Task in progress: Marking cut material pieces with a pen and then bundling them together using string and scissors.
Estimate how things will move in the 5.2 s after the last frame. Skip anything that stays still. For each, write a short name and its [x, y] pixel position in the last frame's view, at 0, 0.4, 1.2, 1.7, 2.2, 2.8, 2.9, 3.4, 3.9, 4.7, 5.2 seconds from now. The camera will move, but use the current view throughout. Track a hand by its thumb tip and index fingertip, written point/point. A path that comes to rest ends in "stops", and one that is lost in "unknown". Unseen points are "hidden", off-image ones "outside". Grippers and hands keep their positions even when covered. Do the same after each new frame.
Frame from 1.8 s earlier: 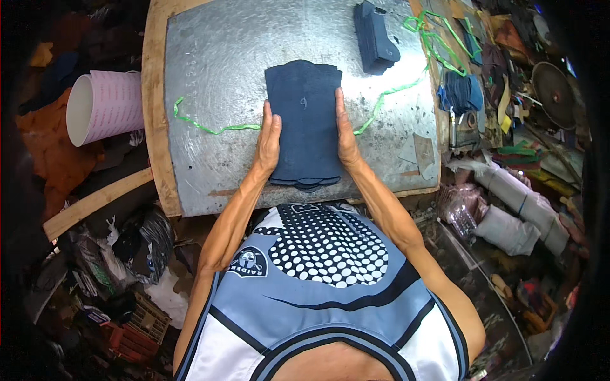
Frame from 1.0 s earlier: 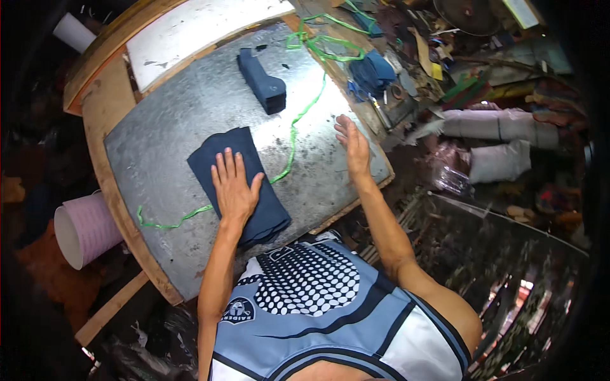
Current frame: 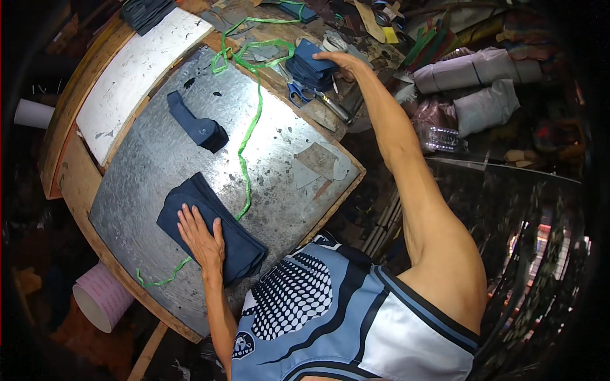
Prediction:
stack of small blue cut pieces: [311, 66] [310, 67] [307, 67] [342, 69] [313, 166] [206, 218] [209, 216] [204, 211] [200, 233] [197, 236] [197, 243]
left hand: [214, 219]/[193, 207] [215, 221]/[193, 208] [216, 219]/[193, 206] [219, 215]/[195, 203] [261, 174]/[256, 151] [161, 249]/[180, 224] [168, 247]/[184, 224] [195, 237]/[183, 223] [185, 248]/[176, 240] [189, 253]/[174, 240] [155, 284]/[166, 269]
right hand: [313, 57]/[323, 57] [311, 60]/[319, 60] [303, 62]/[310, 53] [357, 57]/[341, 59] [331, 169]/[317, 154] [205, 228]/[203, 209] [204, 224]/[204, 206] [204, 222]/[217, 188] [224, 209]/[223, 205] [229, 231]/[222, 212] [232, 243]/[217, 231]

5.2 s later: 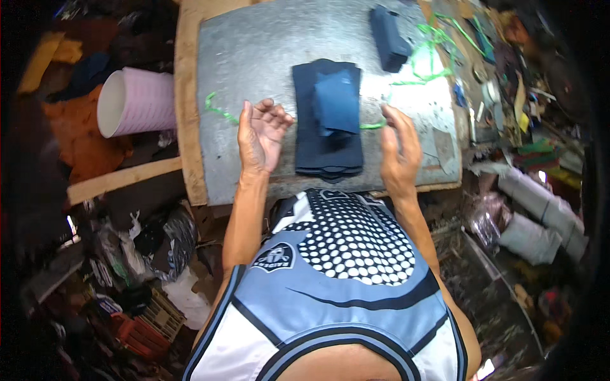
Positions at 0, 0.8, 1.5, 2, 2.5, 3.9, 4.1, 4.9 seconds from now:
blue-handled scissors: [458, 92] [458, 92] [458, 92] [458, 92] [460, 87] [443, 216] [459, 215] [429, 161]
left hand: [248, 104]/[271, 103] [246, 115]/[251, 122] [356, 174]/[363, 157] [387, 147]/[398, 146] [394, 144]/[395, 142] [392, 140]/[387, 137] [390, 143]/[382, 140] [387, 134]/[384, 140]
right hand: [385, 130]/[385, 110] [343, 172]/[337, 163] [375, 182]/[374, 165] [409, 157]/[406, 144] [459, 95]/[460, 94] [463, 214]/[438, 208] [492, 212]/[450, 211] [424, 182]/[437, 150]

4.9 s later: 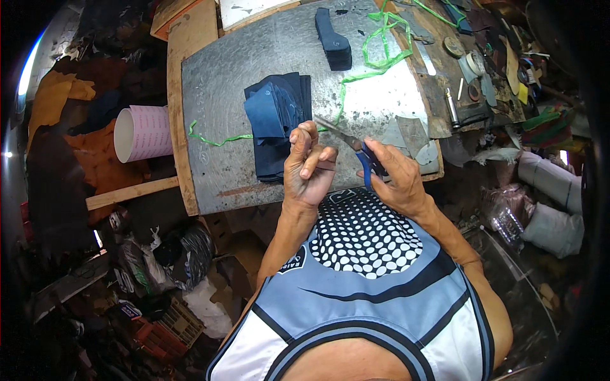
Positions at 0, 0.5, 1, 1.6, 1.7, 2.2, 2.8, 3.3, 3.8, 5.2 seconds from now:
blue-handled scissors: [360, 150] [349, 151] [348, 152] [347, 151] [347, 151] [367, 145] [363, 145] stops
left hand: [295, 132]/[291, 138] [288, 139]/[293, 127] [287, 138]/[285, 143] [284, 139]/[283, 142] [286, 139]/[285, 143] [287, 133]/[286, 139] [294, 137]/[289, 138] [306, 137]/[299, 133] [307, 129]/[301, 131] [303, 127]/[304, 130]
right hand: [369, 175]/[369, 136] [366, 175]/[357, 139] [368, 176]/[356, 141] [367, 171]/[356, 139] [367, 171]/[356, 138] [369, 168]/[371, 133] [367, 167]/[369, 134] unknown

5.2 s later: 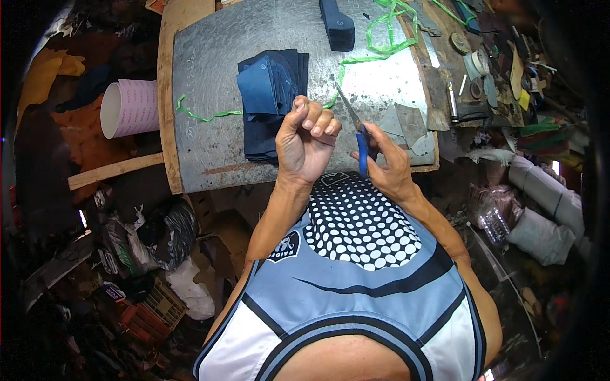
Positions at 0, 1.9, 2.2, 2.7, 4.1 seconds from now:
blue-handled scissors: [360, 131] [455, 55] [445, 51] stops
left hand: [300, 104]/[300, 107] [325, 151]/[321, 132] [315, 164]/[322, 162] [214, 109]/[216, 105] [211, 125]/[204, 117]
right hand: [358, 157]/[364, 123] [452, 64]/[458, 53] [449, 55]/[449, 47] [386, 59]/[383, 52] [333, 21]/[351, 30]

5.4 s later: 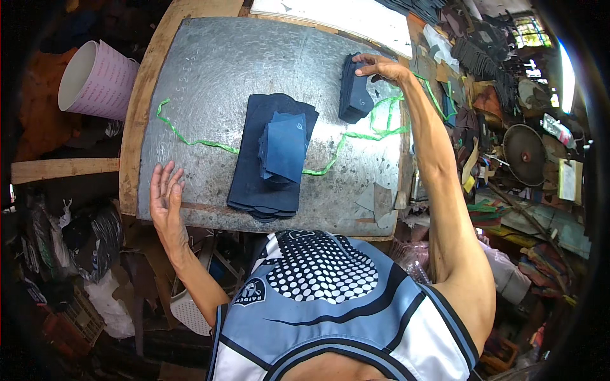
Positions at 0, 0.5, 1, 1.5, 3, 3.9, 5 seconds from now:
stack of curved navy pieces marked 9: [359, 90] [376, 144] [341, 206] [337, 214] [340, 214] [339, 220] [381, 174]
left hand: [174, 184]/[161, 164] [306, 225]/[281, 163] [347, 218]/[327, 170] [324, 224]/[339, 197] [328, 222]/[340, 199] [337, 234]/[365, 209] [221, 167]/[220, 151]
right hand: [357, 74]/[355, 61] [385, 144]/[384, 105] [339, 238]/[344, 198] [347, 227]/[348, 200] [349, 227]/[355, 205] [340, 231]/[348, 205] [390, 148]/[387, 137]

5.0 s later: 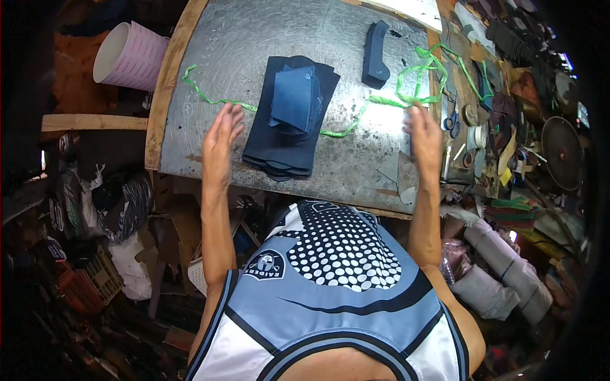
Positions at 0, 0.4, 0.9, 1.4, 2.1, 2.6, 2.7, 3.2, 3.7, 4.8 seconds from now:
stack of curved navy pieces marked 9: [407, 145] [423, 131] stops
stack of long curved navy strips: [375, 56] [375, 56] [375, 56] [375, 56] [369, 49] [294, 19] [286, 18] [280, 31] stops
left hand: [231, 116]/[236, 105] [287, 88]/[277, 75] [285, 88]/[285, 75] [288, 85]/[279, 71] [213, 106]/[201, 92] [289, 30]/outside [289, 31]/outside [303, 43]/[299, 17] [313, 46]/[301, 14] [313, 43]/[303, 14]
right hand: [414, 112]/[413, 104] [302, 108]/[318, 83] [298, 111]/[318, 93] [385, 68]/[392, 76] [364, 64]/[373, 72] [318, 26]/[322, 7] [309, 22]/outside [311, 40]/[315, 10] [330, 12]/[331, 10] [305, 23]/[320, 9]

